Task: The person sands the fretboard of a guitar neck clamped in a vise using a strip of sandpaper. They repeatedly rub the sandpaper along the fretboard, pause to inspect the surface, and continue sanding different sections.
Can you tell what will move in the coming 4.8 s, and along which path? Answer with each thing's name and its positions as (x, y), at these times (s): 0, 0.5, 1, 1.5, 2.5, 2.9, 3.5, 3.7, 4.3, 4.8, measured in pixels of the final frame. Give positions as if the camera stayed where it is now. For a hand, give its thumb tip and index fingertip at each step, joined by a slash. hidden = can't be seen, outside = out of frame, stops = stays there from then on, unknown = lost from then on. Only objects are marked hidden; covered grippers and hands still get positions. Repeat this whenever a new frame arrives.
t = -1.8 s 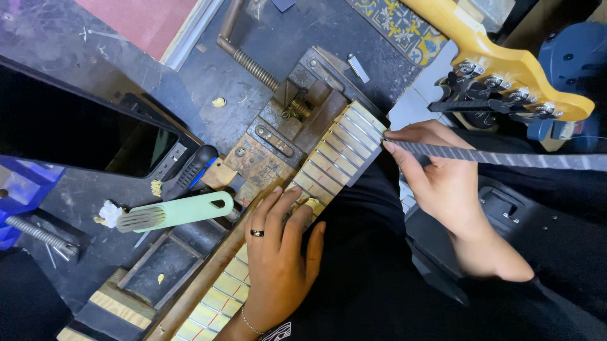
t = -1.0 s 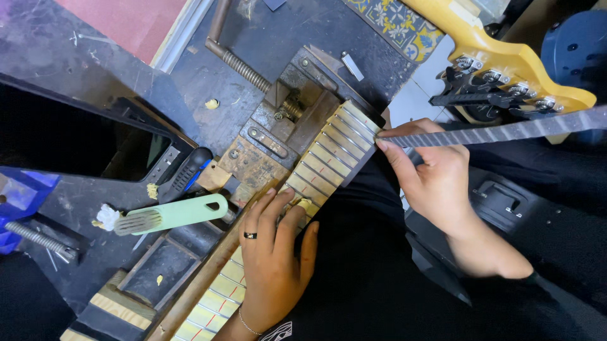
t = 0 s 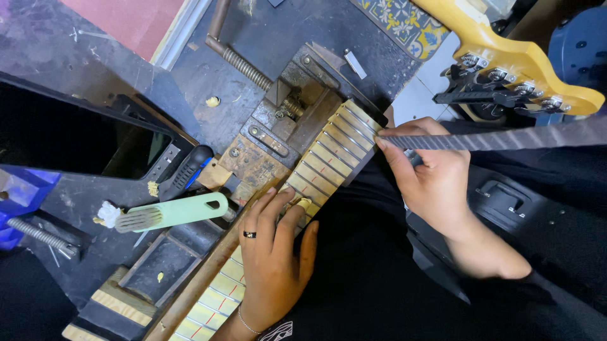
long gray sandpaper strip: (493, 140) (503, 136) (498, 146) (498, 115) (365, 38) (497, 191) (491, 134) (497, 144) (492, 133) (486, 132)
right hand: (383, 140)/(383, 136) (390, 139)/(388, 138) (383, 140)/(381, 137) (380, 136)/(381, 132) (351, 110)/(369, 126) (383, 143)/(385, 143) (372, 128)/(369, 127) (392, 150)/(399, 155) (384, 141)/(384, 134) (376, 134)/(374, 127)

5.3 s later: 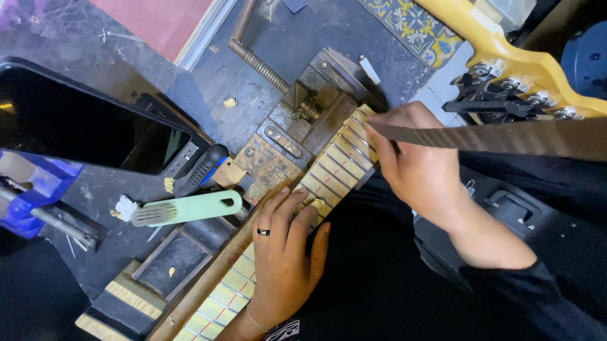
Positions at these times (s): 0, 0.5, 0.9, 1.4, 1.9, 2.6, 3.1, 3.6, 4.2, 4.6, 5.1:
long gray sandpaper strip: (493, 138) (503, 148) (498, 136) (392, 48) (500, 93) (500, 102) (496, 100) (498, 99) (491, 100) (505, 90) (512, 86)
right hand: (374, 128)/(370, 115) (401, 142)/(399, 136) (382, 127)/(378, 121) (362, 111)/(386, 124) (381, 130)/(382, 124) (385, 132)/(387, 129) (386, 134)/(386, 128) (388, 136)/(391, 137) (387, 139)/(386, 136) (387, 135)/(387, 131) (386, 135)/(388, 130)

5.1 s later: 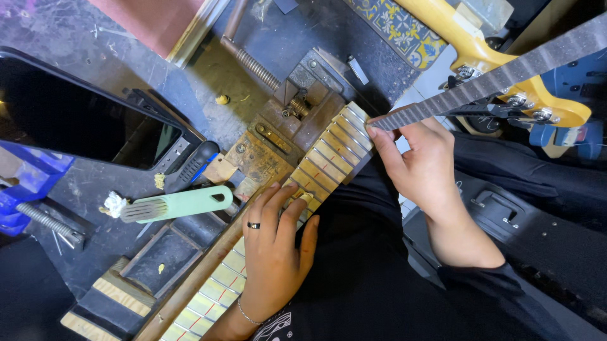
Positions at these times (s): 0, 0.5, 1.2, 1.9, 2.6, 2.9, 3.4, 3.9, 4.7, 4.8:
long gray sandpaper strip: (491, 83) (490, 84) (502, 113) (507, 113) (505, 109) (495, 117) (494, 123) (486, 137) (422, 47) (467, 68)
right hand: (374, 130)/(376, 126) (375, 130)/(376, 126) (387, 138)/(385, 133) (388, 139)/(386, 134) (387, 141)/(387, 132) (388, 140)/(386, 133) (392, 139)/(392, 135) (388, 140)/(387, 136) (352, 111)/(374, 129) (359, 115)/(364, 123)

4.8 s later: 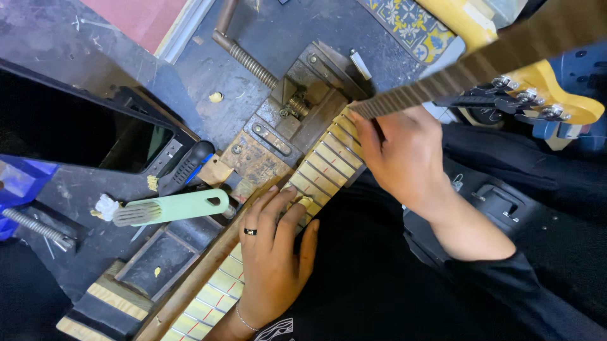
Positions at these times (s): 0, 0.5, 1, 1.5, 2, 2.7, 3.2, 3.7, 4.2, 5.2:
long gray sandpaper strip: (479, 66) (436, 160) (484, 209) (496, 164) (496, 163) (500, 204) (419, 179) (412, 176) (472, 200) (468, 201)
right hand: (360, 116)/(366, 124) (361, 115)/(361, 113) (378, 136)/(383, 136) (390, 154)/(389, 151) (389, 140)/(387, 135) (391, 147)/(390, 141) (367, 130)/(369, 124) (372, 133)/(368, 126) (389, 149)/(389, 142) (389, 147)/(389, 140)

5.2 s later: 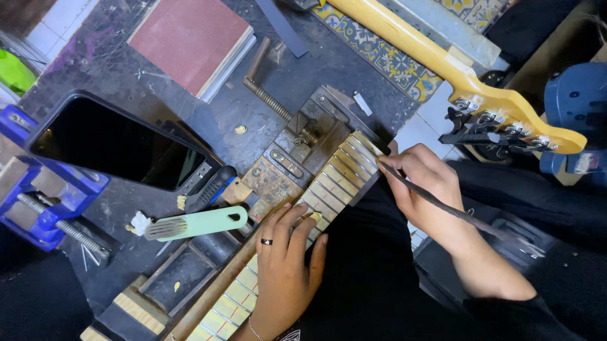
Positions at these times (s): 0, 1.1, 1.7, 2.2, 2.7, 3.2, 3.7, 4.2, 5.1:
long gray sandpaper strip: (455, 212) (442, 205) (436, 180) (365, 101) (453, 196) (449, 180) (344, 109) (443, 184) (458, 186)
right hand: (384, 167)/(384, 161) (384, 170)/(386, 165) (377, 160)/(372, 157) (358, 142)/(376, 152) (381, 165)/(379, 162) (377, 163)/(374, 157) (357, 142)/(365, 147) (380, 166)/(377, 162) (383, 169)/(381, 167)

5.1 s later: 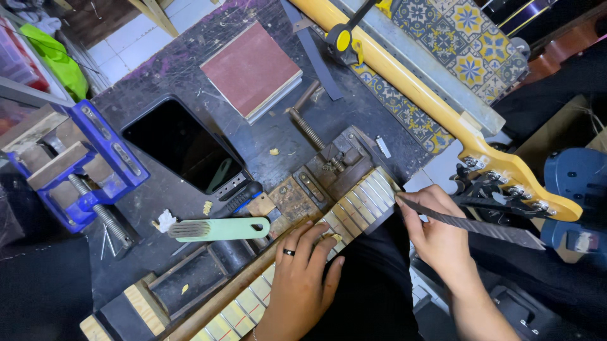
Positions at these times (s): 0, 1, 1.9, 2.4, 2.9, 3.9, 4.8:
long gray sandpaper strip: (469, 224) (388, 135) (491, 217) (438, 207) (394, 165) (509, 199) (492, 189)
right hand: (401, 201)/(399, 199) (379, 174)/(395, 185) (403, 197)/(398, 197) (391, 184)/(389, 189) (385, 175)/(392, 186) (419, 214)/(417, 210) (398, 194)/(397, 190)

